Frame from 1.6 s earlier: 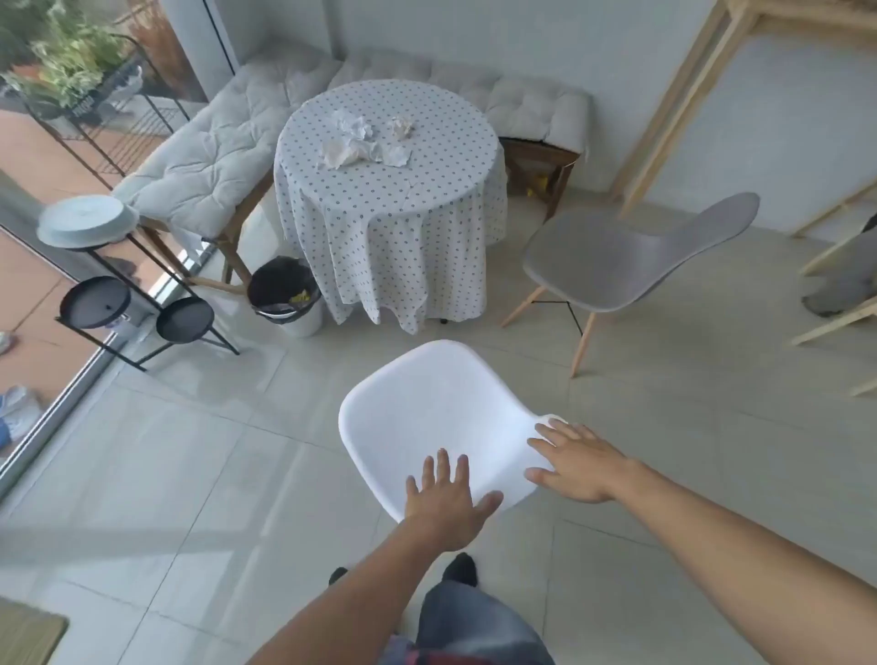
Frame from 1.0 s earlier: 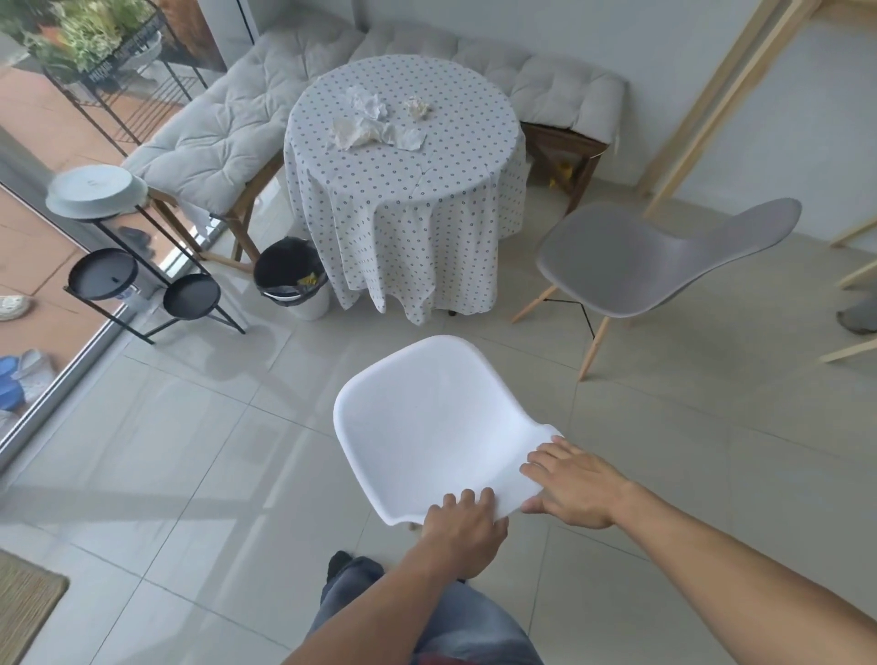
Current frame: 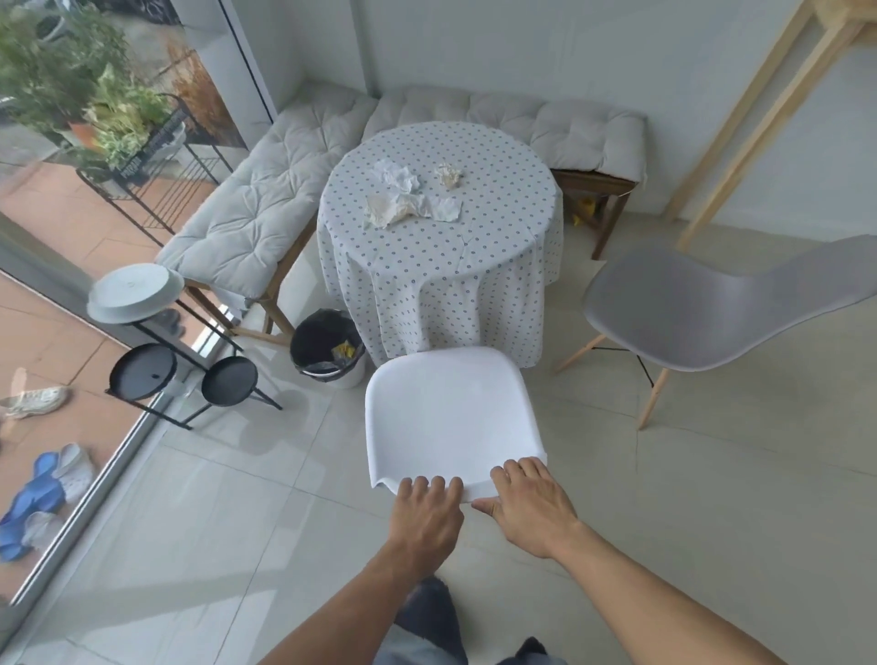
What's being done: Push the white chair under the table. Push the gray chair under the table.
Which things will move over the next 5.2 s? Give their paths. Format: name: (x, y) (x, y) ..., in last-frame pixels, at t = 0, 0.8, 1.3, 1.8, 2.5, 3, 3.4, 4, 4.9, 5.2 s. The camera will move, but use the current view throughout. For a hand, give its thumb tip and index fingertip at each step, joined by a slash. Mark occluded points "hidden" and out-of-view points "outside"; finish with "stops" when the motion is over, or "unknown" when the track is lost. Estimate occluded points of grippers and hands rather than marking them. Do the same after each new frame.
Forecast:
white chair: (449, 422) (414, 331) (401, 330) (421, 342) stops
gray chair: (699, 313) (699, 313) (699, 313) (699, 313) (699, 313) (699, 313) (699, 313) (699, 313) (691, 299) (692, 293)
left hand: (440, 509)/(445, 496) (359, 360)/(364, 357) (339, 359)/(342, 358) (358, 337)/(371, 317) (593, 315)/(583, 277) (710, 298)/(682, 265) (712, 251)/(683, 227) (741, 229)/(699, 220) outside/(841, 274) outside/(853, 272)
right hand: (475, 497)/(503, 482) (382, 356)/(412, 361) (361, 349)/(393, 359) (384, 337)/(412, 328) (624, 315)/(649, 299) (757, 294)/(766, 275) (758, 246)/(759, 232) (778, 214)/(756, 204) outside/(859, 266) outside/(859, 258)

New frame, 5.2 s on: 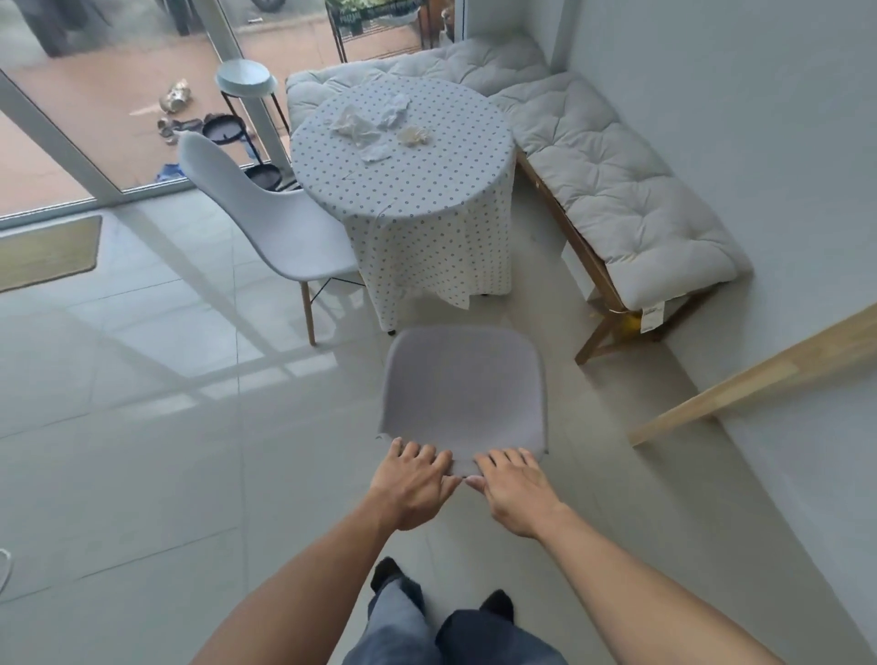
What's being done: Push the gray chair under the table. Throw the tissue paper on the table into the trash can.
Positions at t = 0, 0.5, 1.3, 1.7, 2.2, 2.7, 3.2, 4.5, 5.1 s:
gray chair: (463, 395) (470, 353) (463, 280) (465, 273) (456, 279) (456, 279) (456, 279) hidden hidden
large cream and white tissue: (359, 132) (359, 132) (359, 132) (359, 132) (359, 132) (359, 132) (359, 132) (360, 119) (324, 115)
left hand: (458, 475)/(442, 454) (492, 400)/(469, 399) (498, 283)/(478, 290) (502, 269)/(482, 275) (468, 228)/(449, 218) (369, 169)/(360, 158) (335, 122)/(329, 111) (355, 124)/(358, 126) (314, 120)/(321, 118)
right hand: (472, 475)/(481, 465) (503, 398)/(511, 396) (510, 281)/(510, 280) (512, 267)/(511, 265) (482, 228)/(482, 220) (405, 168)/(416, 159) (378, 116)/(393, 111) (400, 111)/(394, 106) (381, 122)/(381, 114)

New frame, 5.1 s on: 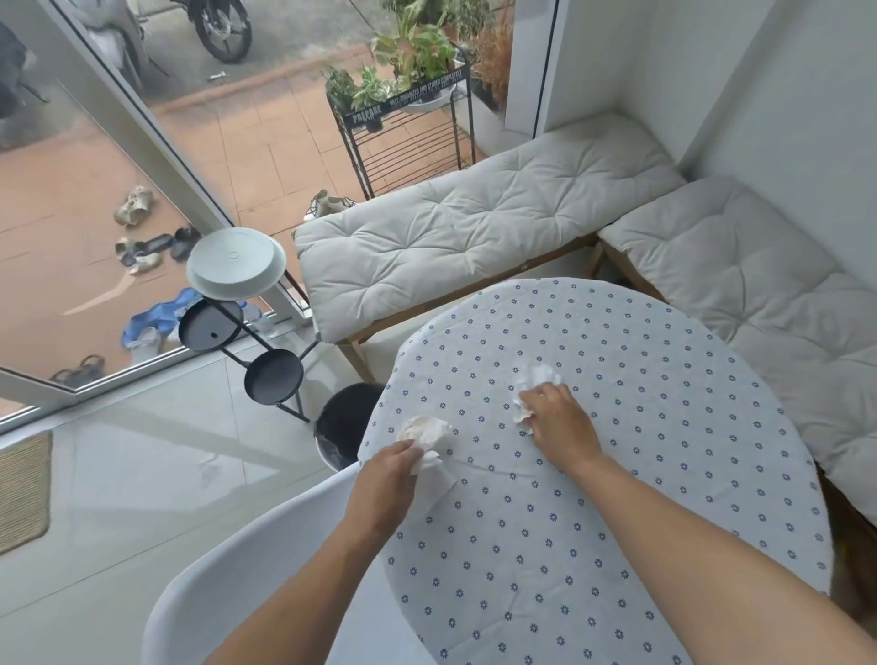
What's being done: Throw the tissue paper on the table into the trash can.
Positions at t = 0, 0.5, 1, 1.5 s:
large cream and white tissue: (426, 441) (316, 404) (272, 400) (341, 423)
crumpled white tissue: (536, 387) (414, 413) (322, 418) (358, 426)
left hand: (414, 469)/(426, 460) (292, 435)/(301, 434) (259, 419)/(265, 419) (334, 426)/(340, 423)
right hand: (531, 423)/(525, 401) (425, 425)/(411, 406) (325, 433)/(319, 420) (358, 432)/(356, 427)

